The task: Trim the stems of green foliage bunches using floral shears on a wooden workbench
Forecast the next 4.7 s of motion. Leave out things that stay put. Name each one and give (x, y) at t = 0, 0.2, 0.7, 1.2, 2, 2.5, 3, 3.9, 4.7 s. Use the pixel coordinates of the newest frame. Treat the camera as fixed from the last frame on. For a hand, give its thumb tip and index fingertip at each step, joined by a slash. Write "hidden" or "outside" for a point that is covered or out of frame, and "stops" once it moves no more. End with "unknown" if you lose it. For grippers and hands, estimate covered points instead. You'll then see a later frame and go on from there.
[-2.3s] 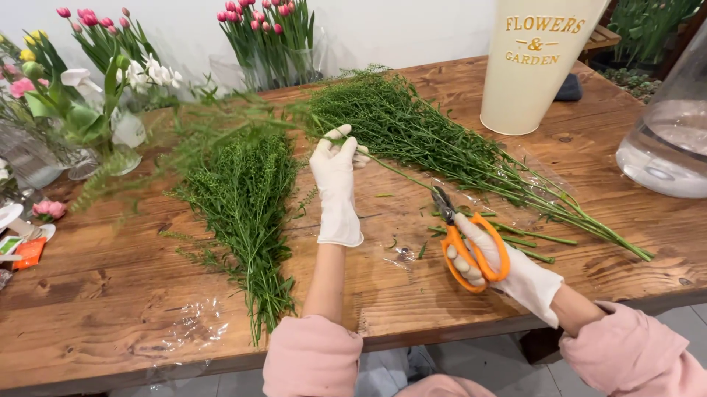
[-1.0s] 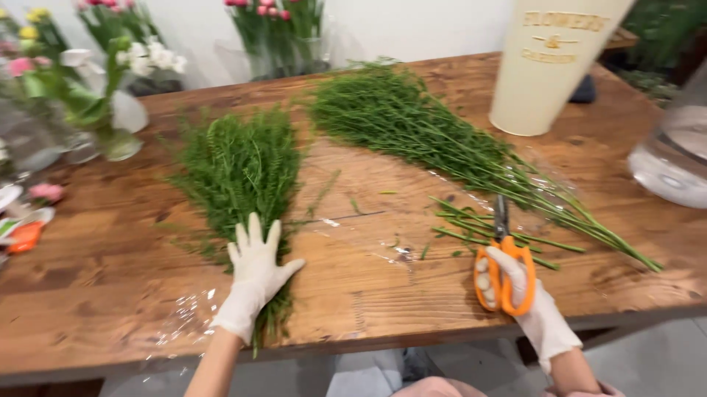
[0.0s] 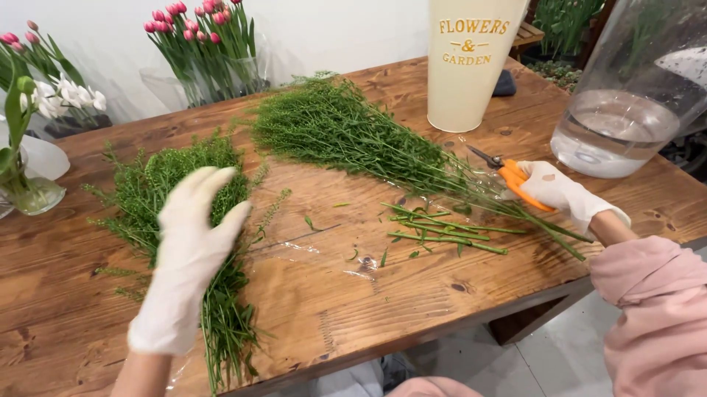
orange-handled floral shears: (510, 174) (529, 147) (589, 132) (557, 141) (523, 217) (503, 229) (511, 203) (527, 222) (466, 219)
branching green foliage stem: (431, 165) (437, 141) (432, 89) (435, 104) (420, 177) (412, 170) (412, 170) (430, 170) (412, 174)
green foliage sprig: hidden hidden hidden hidden (363, 128) (330, 123) (192, 256) hidden hidden
green foliage sprig: hidden hidden hidden hidden hidden hidden hidden (370, 146) (283, 169)
left hand: (246, 204)/(233, 169) (337, 179)/(335, 157) (480, 166)/(452, 141) (406, 114)/(403, 98) (393, 151)/(393, 140) (378, 160)/(378, 146) (224, 280)/(188, 258) (428, 179)/(424, 184) (350, 227)/(346, 217)
right hand: (506, 183)/(501, 185) (509, 169)/(522, 155) (533, 150)/(559, 132) (514, 152)/(530, 133) (519, 231)/(517, 206) (499, 239)/(529, 227) (501, 218)/(505, 203) (521, 230)/(521, 210) (467, 234)/(471, 222)

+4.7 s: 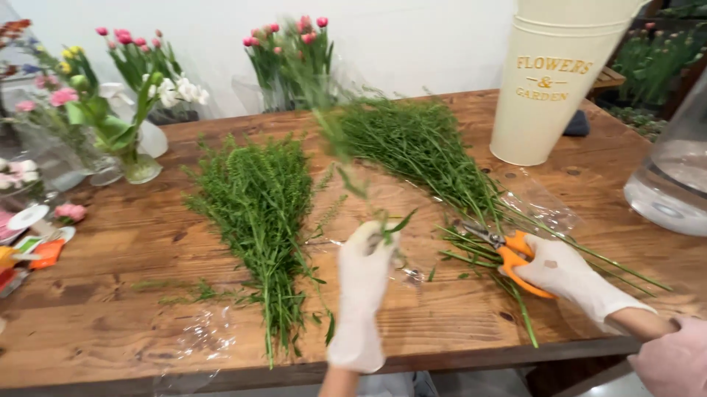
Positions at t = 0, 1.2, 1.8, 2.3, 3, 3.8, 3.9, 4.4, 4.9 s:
orange-handled floral shears: (510, 251) (574, 214) (526, 239) (527, 258) (535, 250) (580, 246) (594, 251) (581, 259) (568, 261)
branching green foliage stem: (464, 198) (482, 165) (436, 172) (428, 186) hidden hidden hidden hidden hidden
green foliage sprig: hidden hidden (408, 150) (406, 169) (227, 129) hidden hidden hidden hidden
branching green foliage stem: hidden hidden hidden hidden (456, 206) (476, 184) (490, 176) (500, 212) (490, 217)
left hand: (398, 238)/(396, 228) (452, 213)/(460, 202) (456, 182)/(453, 175) (457, 196)/(455, 192) (281, 181)/(286, 148) (442, 194)/(417, 175) (458, 165)/(446, 156) (476, 171)/(471, 171) (472, 181)/(465, 181)
right hand: (510, 266)/(515, 255) (528, 227)/(552, 220) (532, 258)/(531, 225) (513, 272)/(531, 254) (533, 256)/(532, 243) (583, 265)/(587, 257) (588, 264)/(597, 265) (579, 267)/(583, 250) (565, 270)/(571, 247)

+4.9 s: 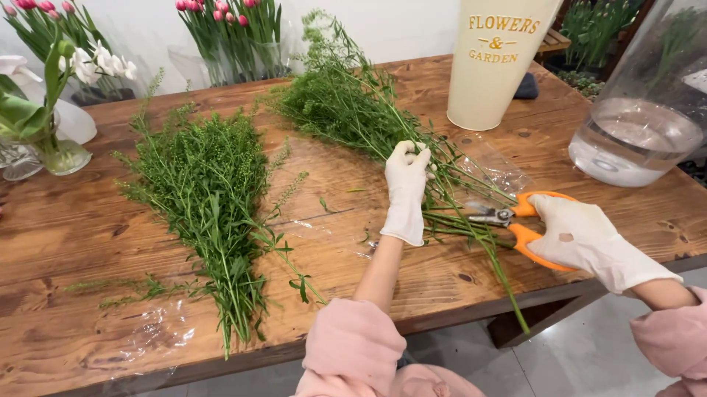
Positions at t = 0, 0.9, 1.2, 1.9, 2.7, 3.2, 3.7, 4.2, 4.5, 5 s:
orange-handled floral shears: (519, 223) (453, 215) (490, 169) (519, 144) (505, 145) (498, 177) (478, 211) (441, 196) (454, 183) (483, 169)
branching green foliage stem: (442, 187) (417, 188) (443, 152) (480, 130) (459, 133) (446, 162) (437, 188) (444, 179) (436, 167) (445, 170)
green foliage sprig: (387, 121) (322, 65) outside (33, 186) (175, 252) (175, 252) (175, 252) hidden hidden hidden
green foliage sprig: hidden hidden hidden hidden hidden (399, 75) (403, 96) (386, 60) outside (142, 166)
left hand: (428, 152)/(422, 152) (363, 77)/(364, 58) outside/(28, 120) (74, 217)/(84, 197) (381, 197)/(375, 174) (429, 112)/(427, 119) (426, 136)/(426, 141) (415, 71)/(412, 82) outside (173, 191)/(188, 192)
right hand: (517, 232)/(521, 210) (445, 213)/(443, 202) (471, 182)/(481, 163) (493, 157)/(505, 146) (464, 160)/(478, 144) (484, 183)/(491, 168) (475, 224)/(491, 205) (432, 198)/(442, 192) (456, 181)/(451, 168) (456, 184)/(469, 178)

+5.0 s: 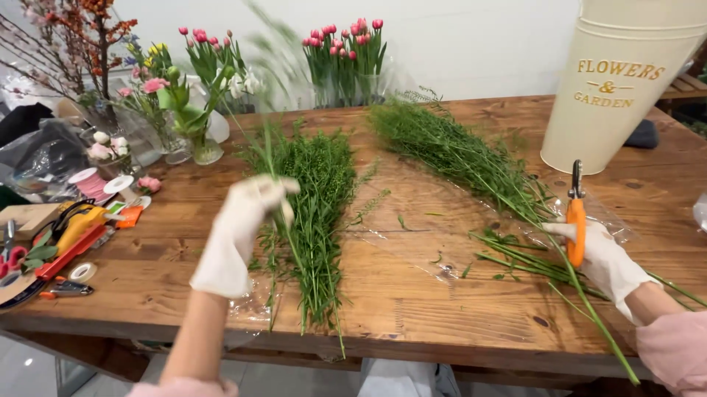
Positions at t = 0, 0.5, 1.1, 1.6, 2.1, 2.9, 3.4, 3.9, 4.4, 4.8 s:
orange-handled floral shears: (576, 216) (561, 217) (572, 244) (561, 257) (516, 240) (622, 193) (581, 210) (583, 250) (574, 251) (558, 248)
branching green foliage stem: (530, 210) (515, 218) (506, 228) (512, 226) (511, 219) (562, 175) (533, 189) (508, 229) (508, 228) (502, 225)
green foliage sprig: hidden hidden (443, 147) (468, 125) (352, 52) (307, 233) hidden hidden hidden hidden
green foliage sprig: hidden hidden hidden hidden hidden hidden hidden (486, 130) (489, 125) (481, 109)
left hand: (287, 188)/(298, 191) (407, 203)/(389, 214) (476, 185)/(470, 188) (494, 164)/(491, 168) (360, 48)/(366, 41) (306, 262)/(301, 263) (505, 141)/(490, 145) (496, 168)/(489, 170) (504, 167)/(500, 168) (495, 140)/(489, 140)
right hand: (541, 226)/(557, 223) (524, 225)/(537, 219) (579, 270)/(582, 235) (579, 275)/(589, 256) (513, 244)/(522, 242) (582, 200)/(594, 191) (537, 218)/(548, 205) (583, 267)/(587, 238) (583, 272)/(591, 246) (565, 267)/(573, 245)

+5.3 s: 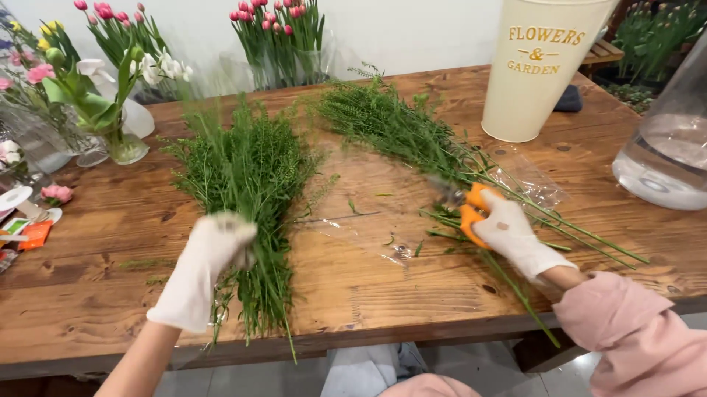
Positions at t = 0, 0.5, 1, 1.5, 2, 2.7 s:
orange-handled floral shears: (470, 207) (538, 180) (523, 212) (521, 214) (493, 207) (458, 224)
branching green foliage stem: (453, 198) (491, 169) (487, 175) (462, 203) (449, 206) (444, 204)
green foliage sprig: hidden hidden hidden (412, 102) (413, 109) (195, 119)
left hand: (255, 229)/(251, 233) (437, 129)/(435, 138) (454, 142)/(456, 140) (438, 148)/(438, 148) (432, 152)/(434, 152) (211, 146)/(227, 142)
right hand: (461, 214)/(471, 205) (493, 190)/(507, 181) (487, 214)/(497, 207) (522, 235)/(535, 197) (502, 231)/(514, 204) (453, 226)/(456, 215)

